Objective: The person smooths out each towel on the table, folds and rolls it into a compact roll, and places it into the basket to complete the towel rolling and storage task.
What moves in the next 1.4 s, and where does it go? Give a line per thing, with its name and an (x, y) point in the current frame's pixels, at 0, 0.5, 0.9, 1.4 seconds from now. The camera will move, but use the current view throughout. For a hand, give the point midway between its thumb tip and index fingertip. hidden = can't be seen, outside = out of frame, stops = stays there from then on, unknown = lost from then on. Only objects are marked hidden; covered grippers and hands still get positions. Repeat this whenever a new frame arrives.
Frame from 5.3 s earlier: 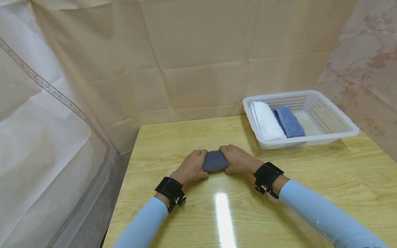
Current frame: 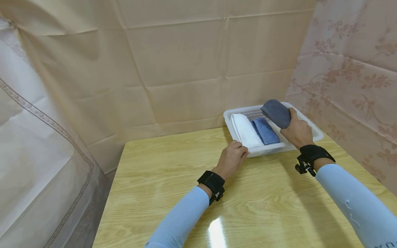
right hand: (286, 117) (289, 119) (292, 122) (291, 124)

